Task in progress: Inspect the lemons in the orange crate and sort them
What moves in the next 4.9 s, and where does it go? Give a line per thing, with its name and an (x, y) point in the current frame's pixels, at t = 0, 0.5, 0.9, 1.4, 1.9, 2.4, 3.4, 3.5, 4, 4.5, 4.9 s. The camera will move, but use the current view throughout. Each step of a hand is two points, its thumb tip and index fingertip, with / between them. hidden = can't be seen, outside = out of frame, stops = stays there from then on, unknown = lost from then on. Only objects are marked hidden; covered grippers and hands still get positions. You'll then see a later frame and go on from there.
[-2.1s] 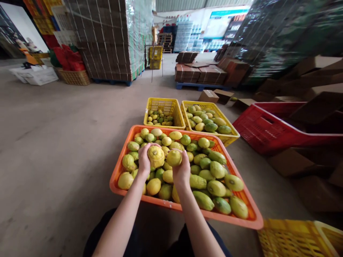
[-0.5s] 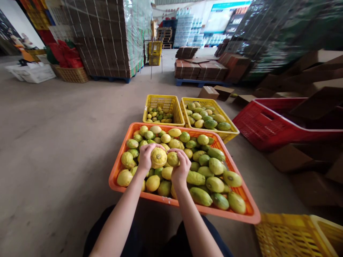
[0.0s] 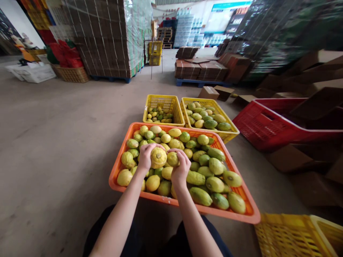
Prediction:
large ridged yellow lemon: (158, 157) (158, 157) (158, 157) (157, 157) (156, 153) (155, 149) (155, 150) (157, 151) (150, 147) stops
small yellow lemon: (172, 158) (172, 159) (172, 159) (172, 158) (170, 155) (171, 152) (176, 156) stops
right hand: (177, 152)/(169, 154) (177, 152)/(170, 154) (177, 152)/(169, 154) (177, 151)/(169, 154) (175, 148)/(168, 151) (164, 149)/(168, 147) unknown

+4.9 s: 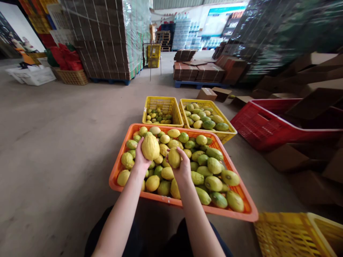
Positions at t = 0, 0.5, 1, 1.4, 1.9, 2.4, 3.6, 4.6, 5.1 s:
large ridged yellow lemon: (150, 146) (148, 146) (149, 145) (150, 147) (158, 151) (163, 151) (164, 154) (159, 159) (153, 152)
small yellow lemon: (174, 158) (173, 158) (173, 158) (173, 158) (174, 158) (175, 158) (177, 159) (177, 163) (168, 154)
left hand: (143, 137)/(150, 134) (139, 137)/(145, 133) (141, 138)/(145, 133) (144, 137)/(148, 136) (155, 137)/(157, 139) (165, 144)/(162, 143) (159, 143)/(162, 144) (155, 142)/(158, 146) (147, 146)/(150, 144)
right hand: (176, 145)/(173, 149) (176, 144)/(173, 149) (175, 145)/(173, 148) (175, 146)/(174, 149) (175, 145)/(173, 149) (175, 147)/(175, 149) (180, 147)/(176, 149) (182, 152)/(176, 154) (170, 150)/(171, 149)

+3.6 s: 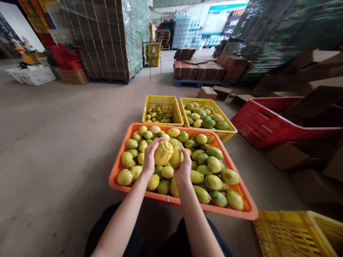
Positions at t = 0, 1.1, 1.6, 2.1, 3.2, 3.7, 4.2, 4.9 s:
large ridged yellow lemon: (163, 153) (158, 158) (153, 151) (154, 151) (159, 152) (181, 149) (179, 152) (177, 156)
small yellow lemon: (176, 158) (177, 161) (168, 154) (168, 153) hidden (158, 141) (159, 144) (154, 151)
left hand: (158, 142)/(161, 143) (154, 141)/(157, 145) (146, 145)/(150, 143) (147, 143)/(152, 142) (155, 136)/(158, 139) (162, 142)/(149, 133) (159, 137)/(157, 137) (151, 141)/(152, 135)
right hand: (180, 146)/(176, 148) (181, 151)/(176, 153) (170, 149)/(171, 148) (170, 147)/(170, 149) (149, 163)/(162, 143) (168, 151)/(189, 141) unknown

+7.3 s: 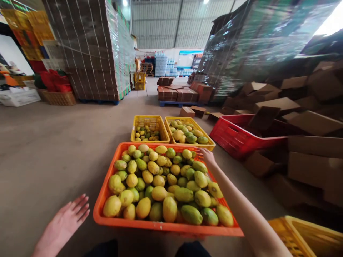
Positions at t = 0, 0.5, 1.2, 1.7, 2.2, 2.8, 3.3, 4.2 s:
smooth green-yellow lemon: (186, 154) (185, 154) (158, 157) (124, 175) (126, 176) (133, 172) (144, 180) (146, 181)
bumpy blemished yellow lemon: (163, 161) (163, 161) hidden hidden (163, 162) (177, 167) (161, 180) (163, 181)
left hand: (76, 206)/(78, 197) (62, 215)/(68, 201) (122, 174)/(130, 170) (119, 169)/(123, 161) (120, 169)/(125, 163) (128, 164)/(132, 161) (141, 167)/(146, 175) (146, 173)/(149, 173)
right hand: (198, 149)/(194, 149) (183, 156)/(185, 151) (156, 164)/(157, 151) (151, 162)/(153, 159) (149, 169)/(156, 166) (181, 157)/(172, 157) (161, 175)/(157, 170) (167, 173)/(160, 170)

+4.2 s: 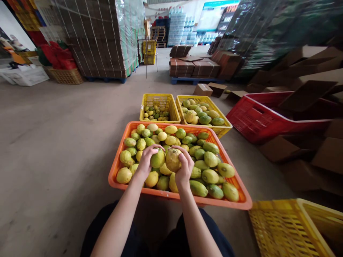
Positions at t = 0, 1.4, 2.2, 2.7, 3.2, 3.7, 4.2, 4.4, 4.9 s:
smooth green-yellow lemon: (157, 158) (158, 150) (155, 151) (152, 157) (152, 157) (152, 151) (151, 152) (151, 156) (153, 150)
bumpy blemished yellow lemon: (174, 159) (173, 155) (172, 156) (171, 157) (170, 158) (170, 154) (174, 154) (173, 155) (173, 151)
left hand: (157, 150)/(160, 151) (155, 141)/(157, 143) (150, 144)/(155, 141) (150, 146)/(153, 145) (150, 147)/(153, 144) (146, 146)/(149, 141) (148, 143)/(151, 139) (149, 142)/(150, 145) (146, 139)/(151, 140)
right hand: (179, 152)/(172, 149) (176, 145)/(174, 146) unknown

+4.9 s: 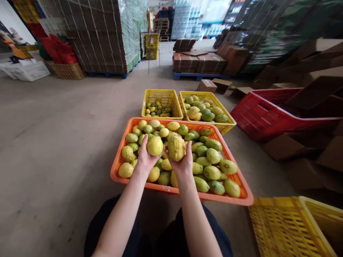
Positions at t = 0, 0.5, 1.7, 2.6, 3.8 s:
smooth green-yellow lemon: (155, 146) (154, 146) (154, 145) (154, 144) (157, 154)
bumpy blemished yellow lemon: (176, 147) (174, 147) (172, 150) (173, 151) (174, 154)
left hand: (148, 135)/(153, 136) (147, 138)/(153, 136) (148, 135)/(154, 137) (149, 136)/(155, 133) (156, 139)/(156, 148)
right hand: (185, 138)/(177, 139) (181, 139)/(177, 140) (175, 140)/(174, 141) (178, 139)/(175, 140) (183, 147)/(172, 146)

